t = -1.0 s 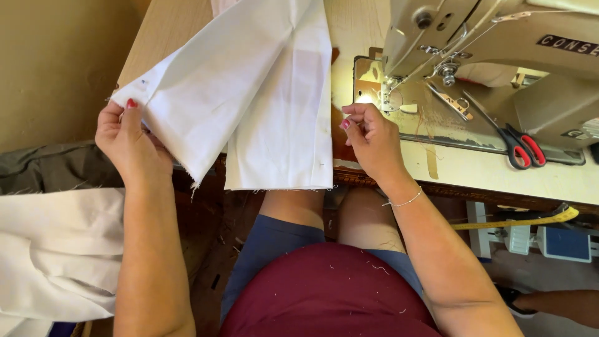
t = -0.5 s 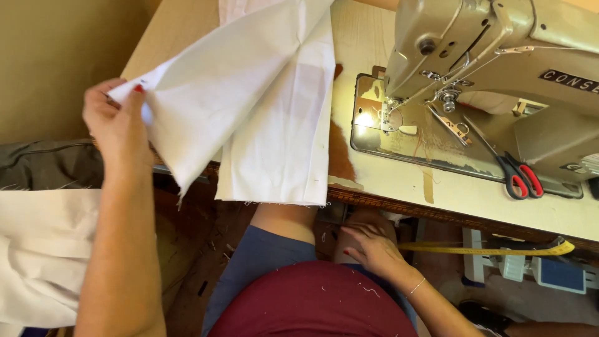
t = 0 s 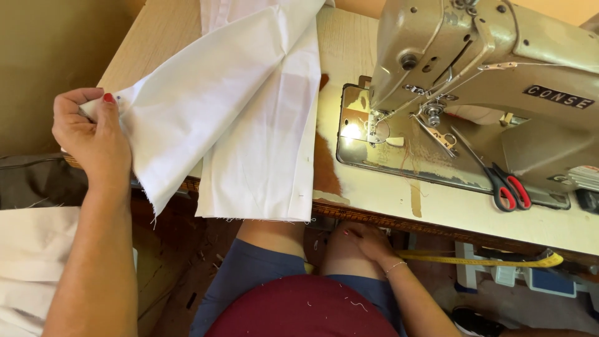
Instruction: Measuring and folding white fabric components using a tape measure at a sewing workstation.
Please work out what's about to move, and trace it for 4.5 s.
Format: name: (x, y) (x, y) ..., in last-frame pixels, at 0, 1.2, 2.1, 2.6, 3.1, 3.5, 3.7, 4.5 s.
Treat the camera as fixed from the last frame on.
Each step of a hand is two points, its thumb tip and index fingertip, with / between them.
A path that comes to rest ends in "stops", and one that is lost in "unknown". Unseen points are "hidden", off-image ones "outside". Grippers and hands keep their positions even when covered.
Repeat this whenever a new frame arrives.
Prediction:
white fabric trousers: (232, 110) (238, 106) (239, 103) (241, 102) (238, 99) stops
right hand: (347, 229)/(344, 225) (374, 227)/(368, 232) (390, 240)/(387, 237) outside unknown

